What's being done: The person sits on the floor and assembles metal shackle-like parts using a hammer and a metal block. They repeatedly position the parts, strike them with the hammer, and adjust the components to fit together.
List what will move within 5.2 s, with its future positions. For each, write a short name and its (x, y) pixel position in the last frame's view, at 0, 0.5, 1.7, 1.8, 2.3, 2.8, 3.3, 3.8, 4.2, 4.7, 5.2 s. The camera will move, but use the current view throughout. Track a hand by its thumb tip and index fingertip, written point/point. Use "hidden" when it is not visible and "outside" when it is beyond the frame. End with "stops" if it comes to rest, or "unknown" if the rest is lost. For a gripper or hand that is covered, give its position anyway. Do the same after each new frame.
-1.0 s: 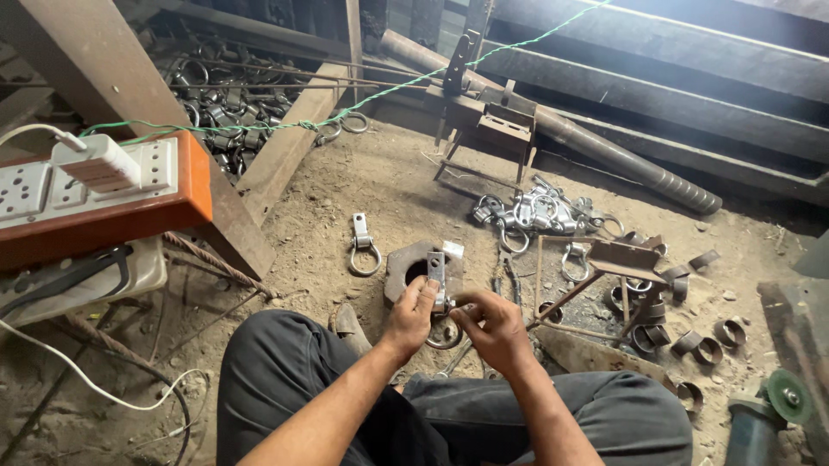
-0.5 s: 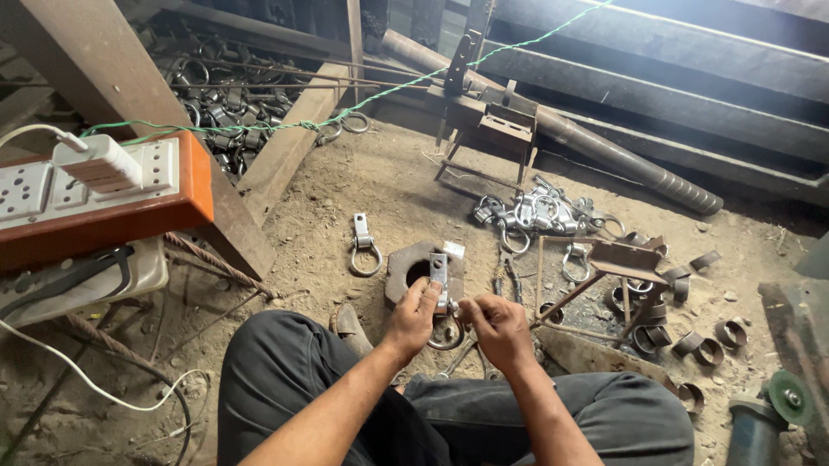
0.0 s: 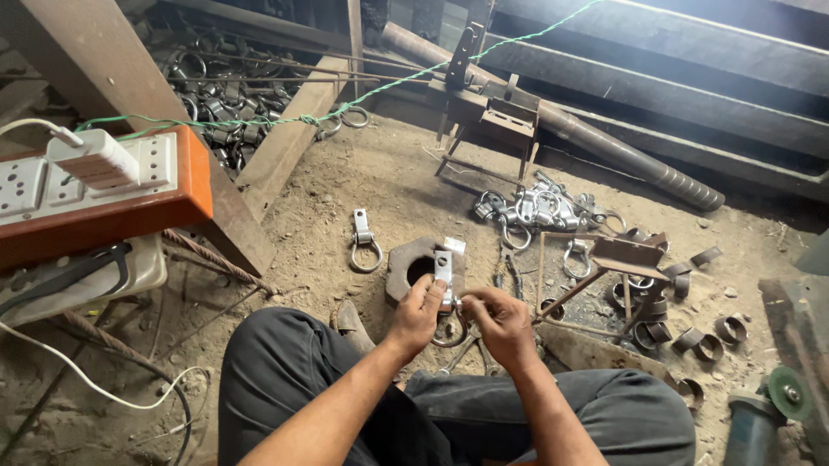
metal ring shackle with strap and bolt: (446, 299) (445, 295) (442, 289) (445, 287) (431, 283) (434, 281) (438, 277) (414, 277) (426, 282) (445, 305) (446, 314)
small steel wrench: (459, 356) (459, 356) (459, 356) (459, 356) (459, 356) (459, 356) (460, 363) (475, 334) (522, 311) (474, 326) (473, 327)
left hand: (440, 280)/(446, 296) (441, 278)/(446, 285) (438, 272)/(446, 284) (439, 272)/(447, 283) (426, 267)/(433, 278) (437, 269)/(440, 272) (450, 281)/(444, 277) (416, 270)/(399, 264) (414, 269)/(416, 266) (430, 278)/(443, 293) (439, 281)/(447, 301)

